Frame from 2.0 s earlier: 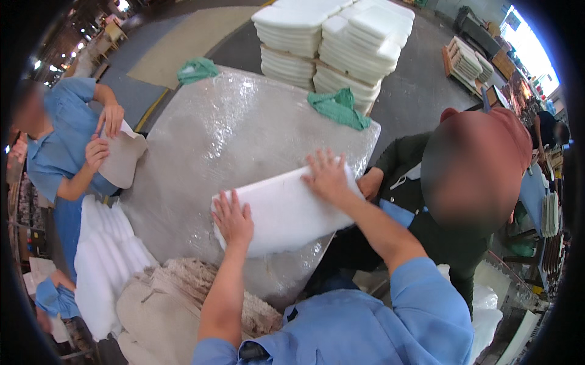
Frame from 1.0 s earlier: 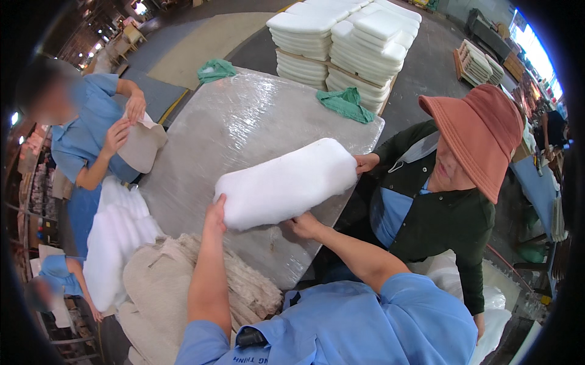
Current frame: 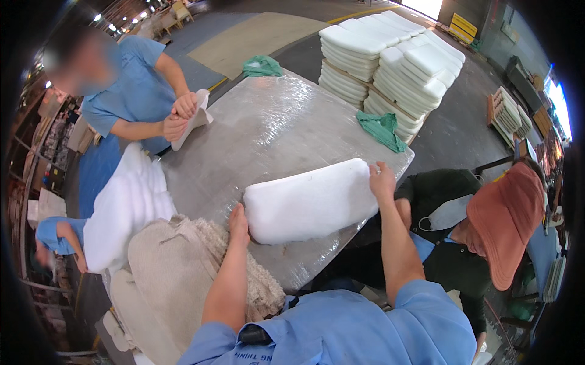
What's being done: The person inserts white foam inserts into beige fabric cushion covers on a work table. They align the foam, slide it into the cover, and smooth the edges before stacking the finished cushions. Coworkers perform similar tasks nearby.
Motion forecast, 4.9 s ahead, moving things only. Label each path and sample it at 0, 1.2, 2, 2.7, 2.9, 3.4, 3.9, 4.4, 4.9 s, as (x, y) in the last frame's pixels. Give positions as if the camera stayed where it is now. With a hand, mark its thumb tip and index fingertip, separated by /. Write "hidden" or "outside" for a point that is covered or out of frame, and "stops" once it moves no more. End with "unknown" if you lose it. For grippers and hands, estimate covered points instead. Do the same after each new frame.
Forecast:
left hand: (238, 201)/(243, 205) (294, 216)/(285, 196) (284, 215)/(277, 191) (221, 340)/(204, 319) (229, 343)/(215, 326) (230, 340)/(219, 323) (231, 341)/(221, 322) (186, 354)/(179, 341) (177, 331)/(168, 315)
right hand: (369, 165)/(375, 163) (297, 198)/(297, 185) (302, 192)/(309, 178) (298, 196)/(306, 183) (314, 228)/(319, 223) (290, 207)/(300, 184) (260, 230)/(264, 206) (302, 271)/(312, 257) (288, 257)/(298, 243)

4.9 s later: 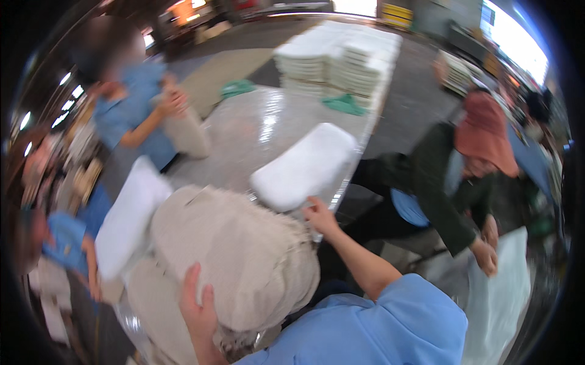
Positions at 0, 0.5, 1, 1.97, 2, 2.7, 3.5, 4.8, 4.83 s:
white batting-wrapped foam pad: (304, 166) (304, 166) (304, 166) (304, 166) (304, 166) (300, 169) (210, 176) (104, 285) (102, 282)
bare white foam insert: hidden hidden hidden hidden hidden hidden (344, 37) (336, 140) (336, 142)
left hand: (213, 287)/(202, 268) (247, 281)/(238, 262) (249, 285)/(240, 265) (253, 292)/(242, 274) (252, 294)/(240, 278) (254, 289)/(242, 273) (221, 288)/(214, 274) outside/(134, 364) outside
right hand: (304, 208)/(309, 197) (347, 232)/(351, 227) (332, 222)/(335, 215) (296, 213)/(298, 207) (300, 210)/(304, 205) (314, 162)/(316, 162) (251, 157)/(245, 155) (332, 155)/(333, 168) (333, 153)/(334, 166)

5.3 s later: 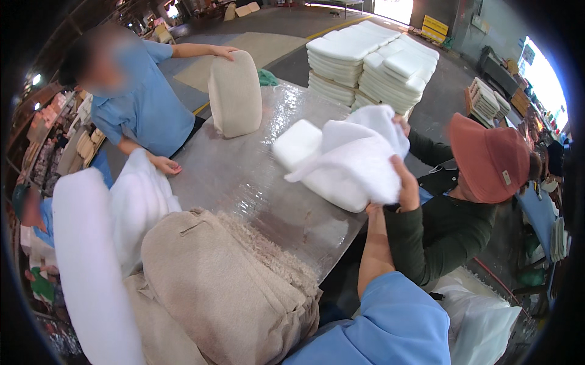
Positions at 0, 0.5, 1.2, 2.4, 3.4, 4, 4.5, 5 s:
white batting-wrapped foam pad: (94, 269) (100, 258) (106, 244) (176, 296) (190, 268) stops
bare white foam insert: (320, 167) (292, 186) (329, 195) hidden hidden (322, 164) stops
thin white batting sheet: (358, 153) (358, 153) (358, 153) (358, 153) (336, 186) (338, 161) (335, 181) (334, 187)
left hand: outside outside/(116, 364) outside/(112, 354) outside (285, 196)/(252, 205) (287, 220)/(290, 220) (287, 230)/(287, 236) (291, 231)/(292, 232)
right hand: (384, 162)/(371, 156) (343, 184)/(338, 182) (320, 203)/(327, 195) (305, 197)/(314, 176) (352, 121)/(363, 111) (368, 122)/(372, 120) (354, 129)/(359, 127) (353, 129)/(358, 125)

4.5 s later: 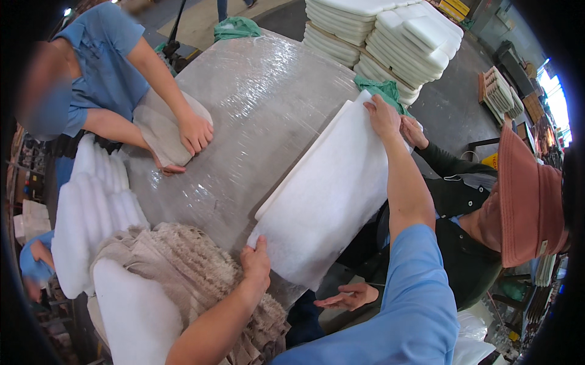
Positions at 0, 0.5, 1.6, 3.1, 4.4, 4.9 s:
left hand: (260, 235)/(262, 238) (267, 231)/(269, 231) (322, 236)/(315, 203) (338, 246)/(331, 198) outside outside
right hand: (365, 101)/(372, 100) (363, 101)/(371, 97) (336, 134)/(348, 111) (398, 166)/(389, 172) outside/(275, 359) outside

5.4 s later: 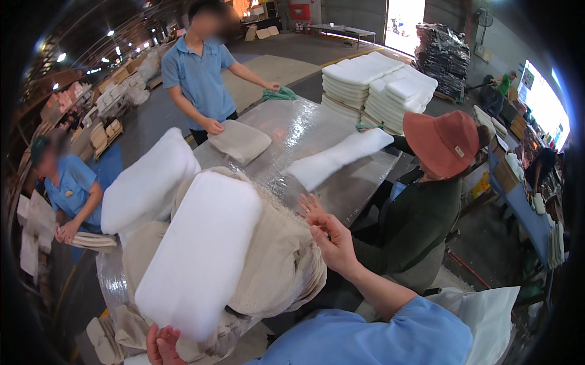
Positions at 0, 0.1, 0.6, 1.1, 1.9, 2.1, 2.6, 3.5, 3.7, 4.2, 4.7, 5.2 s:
white batting-wrapped foam pad: (199, 254) (199, 254) (199, 254) (200, 252) (198, 253) (197, 254) (197, 255) (201, 252) (205, 251) (213, 245) (196, 251) (183, 215)
left hand: (159, 338)/(155, 324) (154, 338)/(150, 325) (144, 333)/(136, 321) (157, 318)/(157, 309) (153, 312)/(163, 300) (152, 313)/(163, 301) (153, 315)/(164, 303) (158, 314)/(166, 300) (156, 320)/(162, 307) (158, 341)/(160, 325) (163, 308)/(165, 294) (142, 287)/(148, 277)
right hand: (313, 228)/(310, 221) (312, 227)/(309, 219) (307, 216)/(304, 207) (240, 190)/(249, 182) (232, 189)/(239, 185) (228, 190)/(236, 186) (226, 191)/(231, 191) (265, 182)/(277, 174) (266, 193)/(279, 174) (252, 195)/(263, 188) (233, 198)/(242, 188) (199, 218)/(193, 215)

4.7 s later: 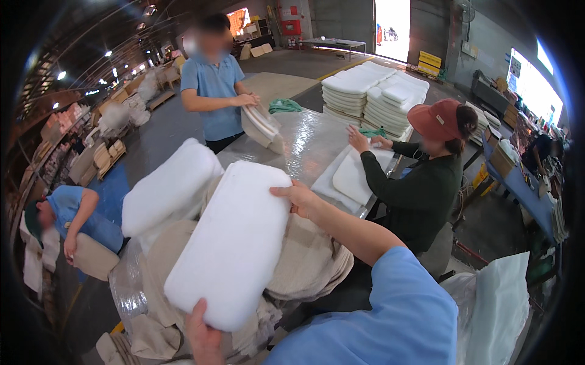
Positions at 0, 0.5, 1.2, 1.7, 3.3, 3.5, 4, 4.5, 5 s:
white batting-wrapped foam pad: (230, 245) (221, 205) (212, 194) (152, 160) (146, 192) stops
left hand: (200, 300)/(199, 288) (178, 278)/(182, 271) (174, 362)/(173, 344) outside/(218, 351) outside outside outside outside outside/(157, 363)
right hand: (269, 189)/(274, 182) (248, 199)/(233, 204) (232, 179)/(232, 179) (159, 151)/(156, 154) (205, 360)/(211, 358) (204, 357)/(210, 356) outside/(195, 359) (195, 357)/(201, 346) (183, 364)/(182, 351)

